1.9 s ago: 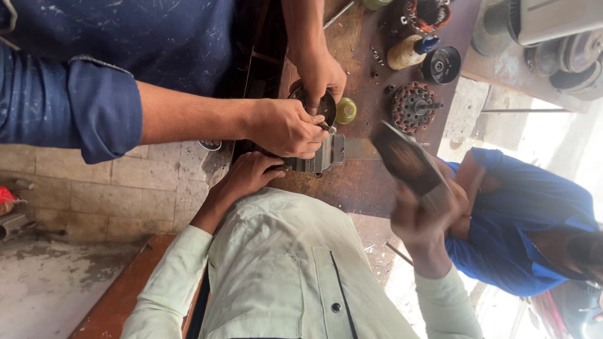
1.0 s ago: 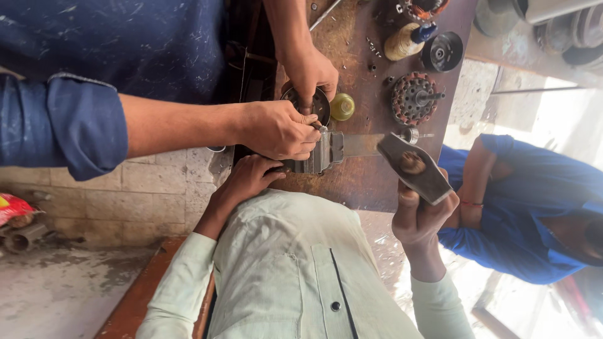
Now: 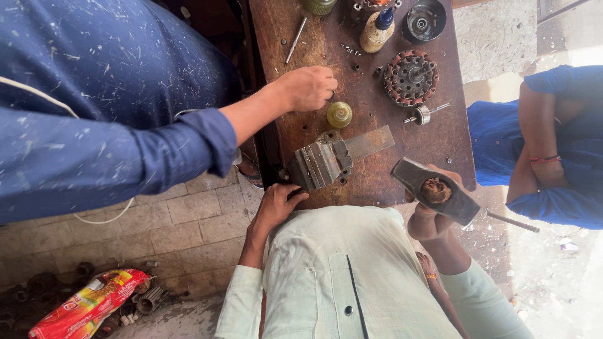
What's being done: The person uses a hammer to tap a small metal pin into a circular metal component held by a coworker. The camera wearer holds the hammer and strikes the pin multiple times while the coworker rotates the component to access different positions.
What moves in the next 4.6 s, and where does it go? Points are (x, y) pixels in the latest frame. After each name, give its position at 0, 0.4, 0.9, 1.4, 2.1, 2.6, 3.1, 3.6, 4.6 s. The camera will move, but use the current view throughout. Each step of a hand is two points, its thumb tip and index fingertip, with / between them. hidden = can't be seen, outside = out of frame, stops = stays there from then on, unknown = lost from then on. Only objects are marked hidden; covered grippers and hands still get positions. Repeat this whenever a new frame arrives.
steel hammer with wooden handle: (434, 192) (383, 219) (360, 225) (368, 213) (373, 194) (371, 190) stops
right hand: (421, 209)/(429, 177) (383, 220)/(385, 199) (368, 227)/(372, 209) (375, 216)/(372, 202) (378, 213)/(367, 192) (378, 211)/(370, 207) (375, 209)/(364, 198) (373, 209)/(363, 189) (375, 206)/(366, 198)

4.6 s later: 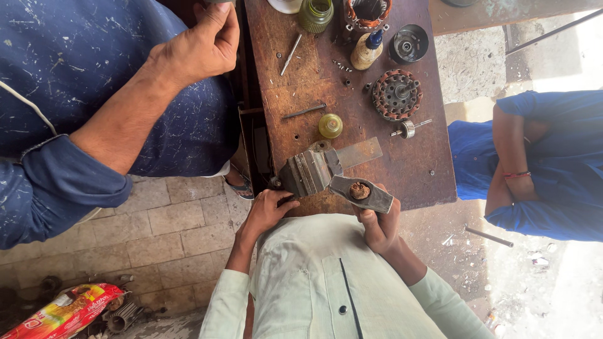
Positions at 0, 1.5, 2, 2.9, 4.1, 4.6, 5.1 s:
steel hammer with wooden handle: (361, 193) (373, 210) (372, 210) (369, 206) (368, 202) (368, 201) (376, 193)
right hand: (366, 212)/(357, 206) (349, 201)/(367, 207) (347, 198)/(365, 203) (345, 193)/(364, 201) (345, 192)/(363, 199) (345, 189)/(364, 196) (346, 183)/(364, 190)

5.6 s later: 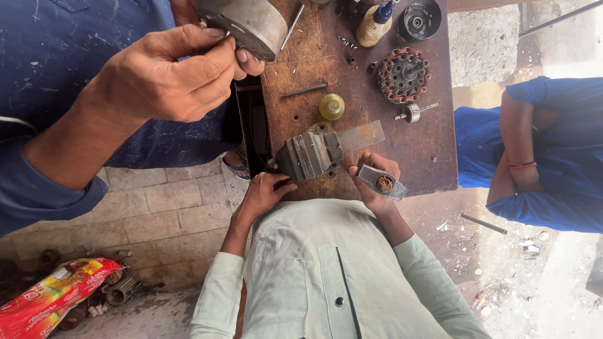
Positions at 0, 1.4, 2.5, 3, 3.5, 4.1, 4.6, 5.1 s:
steel hammer with wooden handle: (380, 181) (381, 176) (380, 175) (380, 175) (385, 177) (383, 177) (372, 167) (399, 180)
thick steel punch rod: hidden hidden hidden hidden hidden hidden (276, 210) (282, 136)
left hand: (295, 186)/(290, 179) (294, 187)/(287, 179) (293, 186)/(289, 179) (292, 185)/(289, 178) (291, 186)/(286, 181) (287, 189)/(287, 179) (286, 205)/(292, 196) (293, 137)/(288, 129)
right hand: (348, 169)/(368, 178) (349, 167)/(368, 175) (348, 165)/(368, 173) (349, 165)/(369, 173) (354, 164)/(368, 173) (346, 165)/(363, 173) (349, 169)/(350, 166) (369, 175)/(374, 175)

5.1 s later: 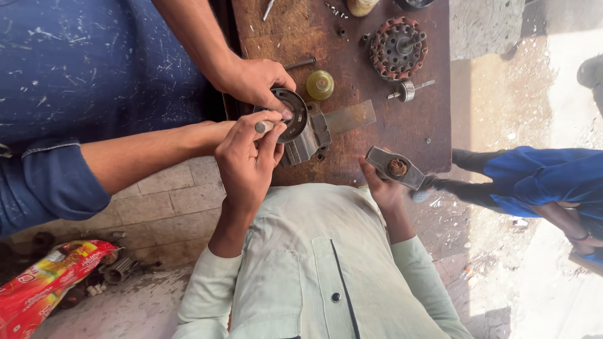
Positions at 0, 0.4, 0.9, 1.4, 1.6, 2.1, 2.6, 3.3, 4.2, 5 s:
steel hammer with wooden handle: (395, 168) (379, 179) (342, 117) (327, 127) (317, 133) (345, 168) (313, 149) (333, 166) (322, 136) (334, 162)
left hand: (281, 126)/(275, 117) (284, 126)/(278, 119) (286, 130)/(279, 120) (288, 130)/(278, 122) (281, 131)/(276, 117) (278, 131)/(279, 121) (277, 135)/(279, 121) (278, 136)/(279, 126) (286, 137)/(282, 127) (278, 131)/(278, 123)
right hand: (364, 162)/(369, 162) (355, 167)/(370, 173) (360, 161)/(357, 146) (354, 166)/(370, 152) (340, 167)/(364, 157) (364, 181)/(374, 151) (337, 181)/(349, 156) (365, 170)/(379, 157) (346, 168)/(367, 154) (342, 188)/(375, 146)

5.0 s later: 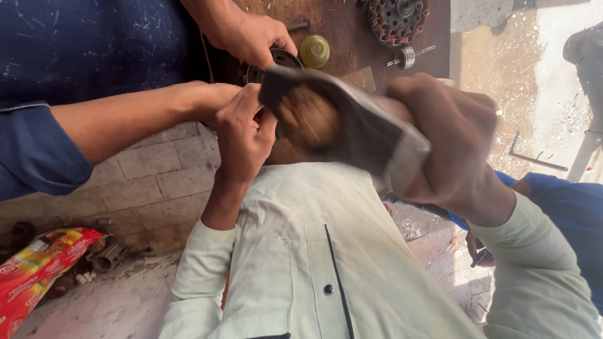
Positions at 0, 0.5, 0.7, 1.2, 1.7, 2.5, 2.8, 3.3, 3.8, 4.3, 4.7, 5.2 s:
steel hammer with wooden handle: (341, 124) (313, 103) (370, 192) (310, 102) (375, 101) (404, 118) (438, 120) (437, 198) (408, 193) (407, 194) (410, 190) (407, 187)
thick steel punch rod: hidden hidden (274, 104) (271, 102) (267, 99) (313, 188) (324, 186) (333, 184) (331, 181) (332, 178) (333, 175) (331, 173)
left hand: (275, 103)/(274, 92) (277, 107)/(277, 88) (282, 106)/(279, 95) (277, 104)/(274, 93) (287, 99)/(279, 89) (323, 189)/(323, 182) (328, 191)/(334, 181) (335, 188)/(344, 179) (337, 185)/(346, 176) (334, 184)/(344, 173) (334, 181)/(344, 170) (335, 178)/(343, 169)
right hand: (351, 153)/(386, 107) (338, 137)/(369, 128) (384, 162)/(407, 128) (341, 137)/(373, 124) (400, 132)/(383, 103) (406, 142)/(394, 115) (430, 155)/(419, 120) (412, 193)/(400, 166) (384, 181)/(379, 169) (382, 180)/(378, 168) (390, 189)/(379, 165) (386, 181)/(378, 163)

